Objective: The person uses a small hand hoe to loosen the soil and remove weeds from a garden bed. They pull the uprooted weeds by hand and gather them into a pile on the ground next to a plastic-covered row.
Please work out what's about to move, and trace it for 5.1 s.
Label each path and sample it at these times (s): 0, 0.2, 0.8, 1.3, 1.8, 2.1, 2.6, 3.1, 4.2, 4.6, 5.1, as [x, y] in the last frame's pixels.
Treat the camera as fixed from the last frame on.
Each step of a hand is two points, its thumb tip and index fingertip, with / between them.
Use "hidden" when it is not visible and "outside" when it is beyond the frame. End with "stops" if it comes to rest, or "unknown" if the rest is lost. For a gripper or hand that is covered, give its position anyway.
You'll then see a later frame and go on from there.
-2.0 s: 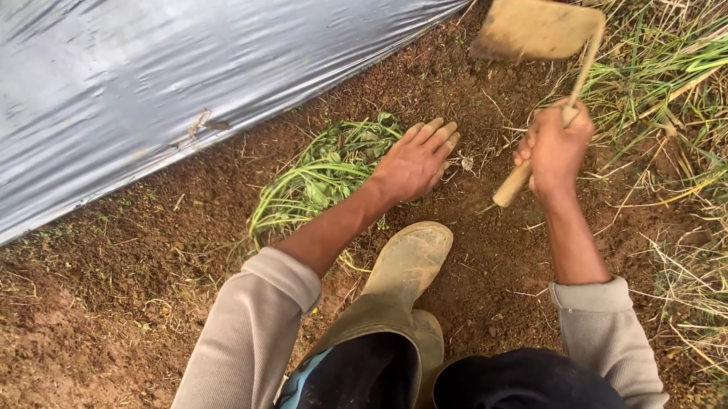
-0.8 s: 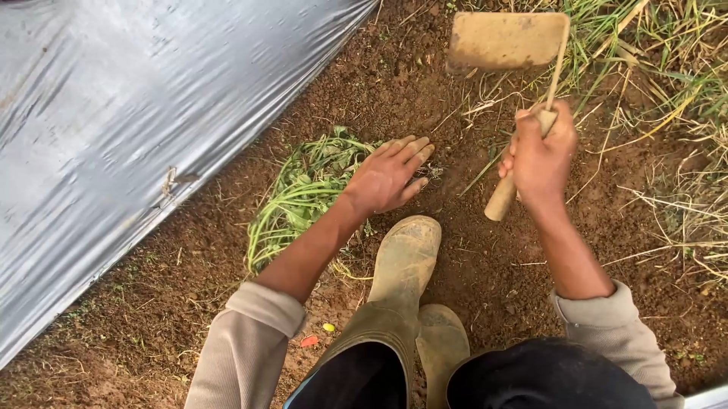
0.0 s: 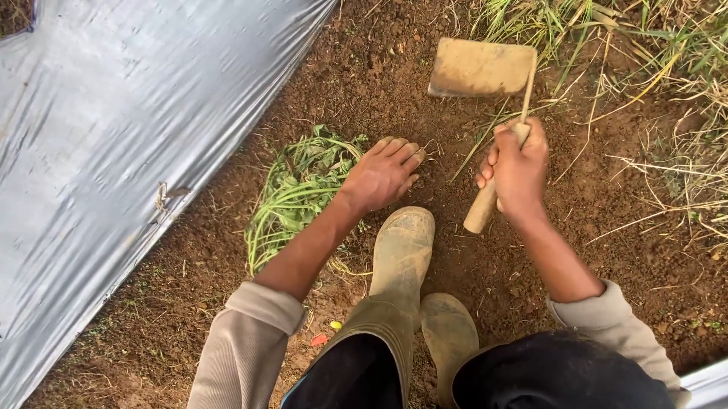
small hand hoe: [528, 100] [490, 140] [491, 152] [620, 148] [664, 134] [670, 135] [652, 141] [659, 142] [644, 146] [649, 129] [651, 130]
left hand: [415, 182]/[417, 161] [423, 187]/[440, 150] [414, 198]/[419, 183] [435, 169]/[437, 140] [481, 168]/[478, 137] [523, 142]/[508, 114] [511, 133]/[508, 132] [477, 133]/[467, 143] [418, 107]/[405, 116] [516, 34]/[479, 22] [559, 0]/outside
right hand: [500, 131]/[498, 129] [469, 167]/[466, 166] [474, 180]/[470, 177] [576, 173]/[582, 164] [618, 153]/[631, 146] [628, 155]/[637, 149] [612, 166]/[618, 160] [610, 165]/[619, 159] [595, 170]/[606, 168] [622, 159]/[633, 152] [625, 158]/[631, 163]

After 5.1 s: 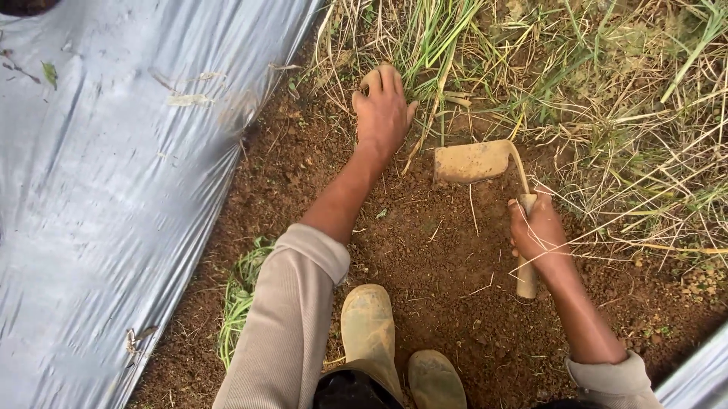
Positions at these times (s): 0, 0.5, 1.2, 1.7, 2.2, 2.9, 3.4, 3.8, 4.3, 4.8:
small hand hoe: [523, 178] [523, 182] [525, 188] [526, 187] [523, 182] [522, 190] [613, 33] [505, 42] [453, 121] [518, 126]
bunch of long green grass: [436, 48] [437, 54] [391, 147] [436, 69] [422, 61] [368, 104] [359, 128] [358, 134] [343, 175] [230, 257]
thick dry plant stalk: hidden hidden hidden hidden hidden hidden hidden hidden [468, 24] [373, 133]
left hand: [415, 100]/[378, 73] [419, 94]/[410, 103] [363, 146]/[348, 140] [455, 88]/[408, 41] [413, 80]/[416, 80] [364, 109]/[367, 118] [376, 124]/[370, 131] [378, 127]/[374, 124] [408, 170]/[389, 180] [275, 253]/[276, 256]
right hand: [513, 206]/[521, 208] [513, 212]/[520, 208] [511, 216]/[522, 209] [518, 208]/[524, 210] [516, 204]/[525, 211] [517, 214]/[518, 213] [563, 41]/[577, 45] [487, 90]/[488, 76] [454, 166]/[450, 148] [498, 157]/[503, 162]

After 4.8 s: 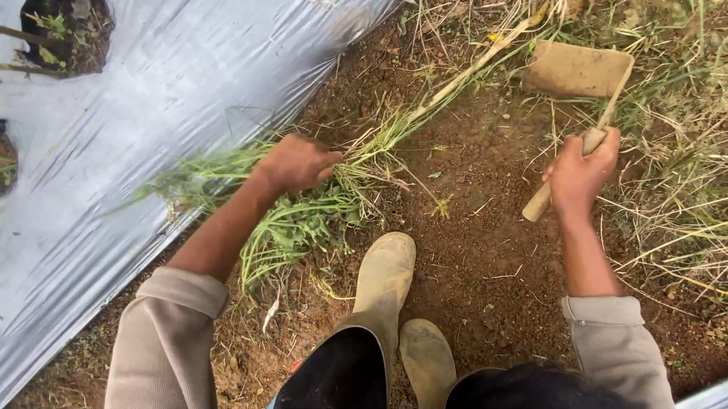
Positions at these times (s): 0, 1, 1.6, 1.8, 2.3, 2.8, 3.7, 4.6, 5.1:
small hand hoe: [609, 109] [591, 128] [590, 130] [590, 131] [591, 135] [593, 133] [605, 194] [678, 151] [628, 15]
bunch of long green grass: [279, 166] [225, 215] stops
thick dry plant stalk: [472, 70] [441, 103] [344, 149] [307, 166] [287, 181] hidden hidden hidden hidden
left hand: [332, 164]/[329, 170] [392, 157]/[412, 121] [327, 164]/[324, 184] [291, 186]/[274, 184] [431, 198]/[440, 138] [364, 225]/[362, 213] [447, 67]/[492, 46] [420, 70]/[424, 49] outside
right hand: [574, 138]/[581, 140] [565, 157]/[574, 151] [569, 156]/[576, 151] [568, 156]/[576, 149] [569, 158]/[578, 153] [572, 157]/[579, 151] [596, 222]/[595, 220] [664, 199]/[694, 175] [624, 56]/[625, 45]

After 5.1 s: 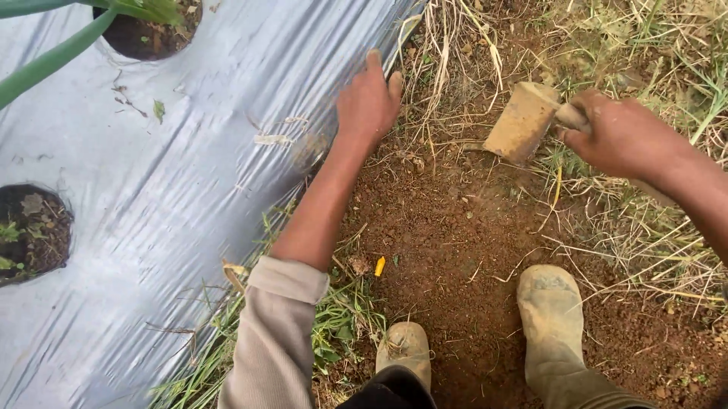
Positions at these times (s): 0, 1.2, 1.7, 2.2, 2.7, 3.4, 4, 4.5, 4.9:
small hand hoe: [557, 110] [569, 103] [571, 106] [567, 110] [569, 111] [587, 114] [603, 40] outside outside
bunch of dry straw and leafy weed: hidden [475, 54] [476, 48] [445, 44] [436, 37] [426, 30] [429, 31] [435, 29] [439, 26]
left hand: [396, 75]/[377, 58] outside outside/[470, 17] [456, 22]/outside [440, 15]/outside [432, 39]/[422, 29] [449, 41]/[433, 49] [457, 35]/[438, 50] [466, 30]/[446, 48]
right hand: [567, 144]/[563, 131] [596, 121]/[588, 111] [599, 123]/[589, 110] [596, 132]/[586, 115] [596, 134]/[583, 112] [604, 149]/[596, 148] [598, 85]/[594, 78] outside outside

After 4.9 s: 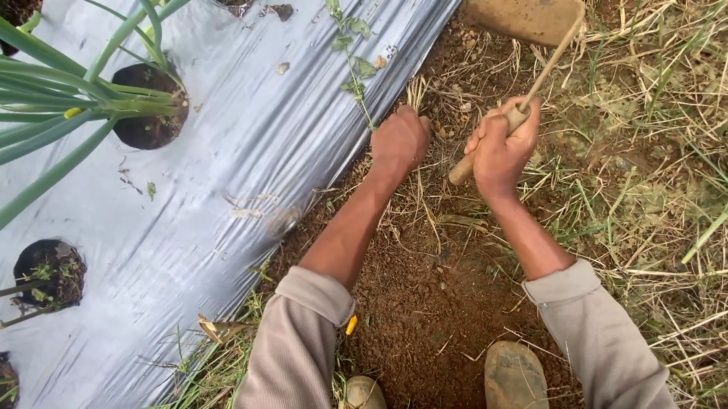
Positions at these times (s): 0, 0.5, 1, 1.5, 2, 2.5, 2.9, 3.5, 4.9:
small hand hoe: [546, 73] [493, 83] [500, 88] [539, 70] [549, 82] [584, 63] [582, 68] [492, 102] [515, 89]
right hand: [495, 109]/[498, 106] [474, 122]/[472, 119] [485, 125]/[483, 123] [503, 113]/[501, 110] [497, 110]/[496, 118] [528, 83]/[531, 80] [533, 89]/[537, 88] [465, 127]/[460, 129] [491, 119]/[493, 130]

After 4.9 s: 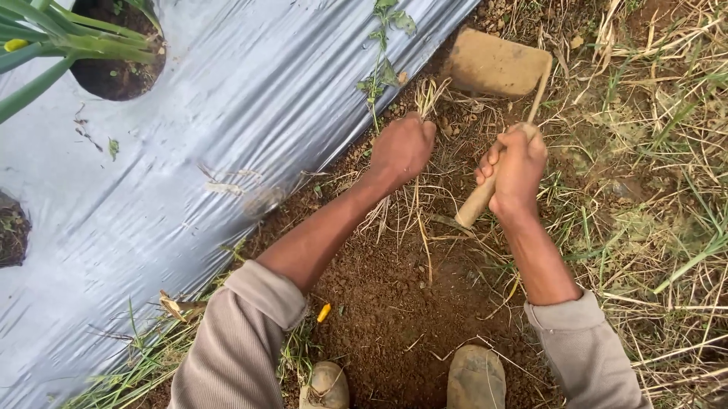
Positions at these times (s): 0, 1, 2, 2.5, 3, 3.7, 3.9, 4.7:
small hand hoe: [537, 102] [603, 96] [641, 110] [539, 121] [559, 143] [558, 148] [560, 155] [554, 166]
bunch of dry straw and leafy weed: [419, 117] [415, 127] [418, 138] [413, 147] [409, 152] [316, 246] [300, 269] [271, 328]
left hand: [426, 127]/[424, 137] [418, 137]/[416, 143] [424, 149]/[423, 159] [416, 162]/[413, 168] [412, 164]/[407, 170] [320, 251]/[314, 263] [306, 278]/[295, 282] [273, 251]/[240, 221]
right hand: [504, 130]/[505, 142] [546, 117]/[548, 128] [575, 118]/[574, 123] [499, 152]/[505, 153] [531, 170]/[535, 170] [533, 175]/[534, 173] [542, 175]/[533, 177] [540, 186]/[533, 187]

